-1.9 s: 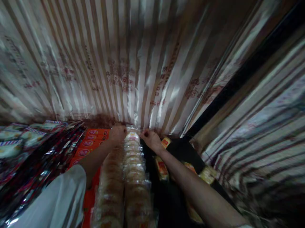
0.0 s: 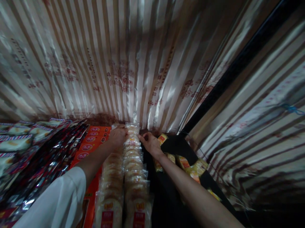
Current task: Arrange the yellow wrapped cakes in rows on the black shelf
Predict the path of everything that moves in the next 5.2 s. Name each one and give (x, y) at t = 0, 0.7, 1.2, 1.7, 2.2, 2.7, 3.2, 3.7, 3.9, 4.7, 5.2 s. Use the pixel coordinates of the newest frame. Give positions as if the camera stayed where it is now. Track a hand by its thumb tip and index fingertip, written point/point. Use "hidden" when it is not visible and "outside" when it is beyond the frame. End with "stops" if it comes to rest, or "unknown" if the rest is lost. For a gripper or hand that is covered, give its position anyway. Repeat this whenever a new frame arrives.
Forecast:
left hand: (127, 135)/(127, 135) (128, 136)/(126, 137) (126, 138)/(125, 139) (128, 144)/(126, 145) (127, 142)/(126, 144) (128, 149)/(126, 147) (127, 147)/(126, 148) (129, 151)/(127, 149) (129, 151)/(127, 149) (129, 157)/(128, 151) (130, 165)/(130, 152)
right hand: (140, 136)/(142, 139) (140, 138)/(141, 141) (139, 147)/(140, 149) (139, 142)/(141, 146) (139, 151)/(138, 153) (141, 149)/(143, 154) (140, 156)/(142, 157) (142, 153)/(144, 160) (141, 161)/(144, 164) (142, 167)/(146, 170) (142, 163)/(144, 167)

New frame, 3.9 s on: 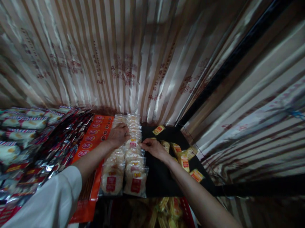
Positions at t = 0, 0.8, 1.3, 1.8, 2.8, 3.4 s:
left hand: (130, 136)/(128, 134) (130, 141)/(129, 136) (130, 146)/(131, 137) (130, 146)/(130, 138) (130, 152)/(133, 141) (144, 208)/(146, 193)
right hand: (140, 144)/(142, 147) (140, 148)/(144, 152) (141, 145)/(143, 149) (140, 156)/(144, 160) (142, 163)/(145, 169) (152, 153)/(146, 148)

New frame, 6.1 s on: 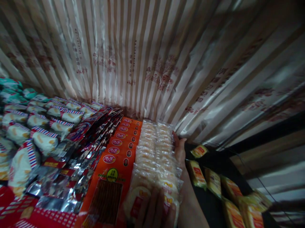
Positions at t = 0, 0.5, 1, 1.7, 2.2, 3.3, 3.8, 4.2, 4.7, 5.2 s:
row of clear-wrapped rice crackers: hidden (166, 164) (167, 167) (164, 170) stops
row of dark red and silver foil packets: (81, 157) (81, 157) (81, 157) (81, 157) (81, 157) (81, 157) (81, 157) (81, 157) (79, 146) (79, 145)

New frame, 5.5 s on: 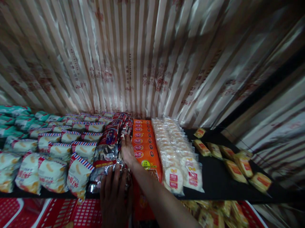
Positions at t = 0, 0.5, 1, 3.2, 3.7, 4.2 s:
stack of orange snack packets: (146, 157) (146, 157) (145, 162) (144, 160) (144, 159) (144, 163)
left hand: (131, 186)/(128, 171) (130, 190)/(132, 176) (164, 212)/(160, 194) (156, 195)/(156, 175) (159, 197)/(157, 180) outside/(205, 213)
right hand: (124, 138)/(127, 134) (132, 138)/(135, 131) (141, 148)/(142, 139) (146, 130)/(144, 128) (210, 147)/(202, 142) (221, 166)/(210, 159)

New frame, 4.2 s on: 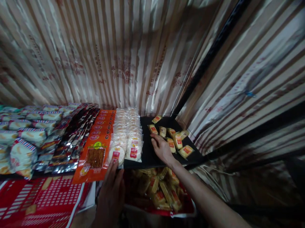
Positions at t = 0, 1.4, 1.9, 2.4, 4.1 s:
yellow wrapped cake: (153, 130) (153, 130) (153, 130) (153, 130) (151, 121)
left hand: (120, 181)/(124, 169) (137, 156)/(134, 144) (136, 153)/(134, 141) (136, 155)/(135, 142) (151, 123)/(146, 117)
right hand: (152, 139)/(149, 135) (144, 125)/(144, 122) unknown

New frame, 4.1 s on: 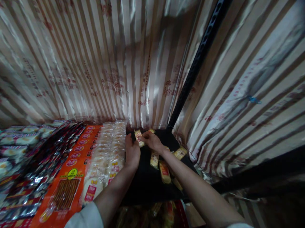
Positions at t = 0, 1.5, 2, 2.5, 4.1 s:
yellow wrapped cake: (139, 137) (130, 127) stops
yellow wrapped cake: (151, 131) (147, 135) (142, 139) (135, 131) (129, 131)
left hand: (136, 142)/(132, 134) (136, 133)/(138, 132) (138, 137)/(140, 135) (134, 133)/(131, 128) (149, 149)/(152, 147)
right hand: (140, 138)/(141, 138) (150, 128)/(150, 126) (143, 140)/(144, 139) (136, 136)/(135, 133) (168, 145)/(166, 140)

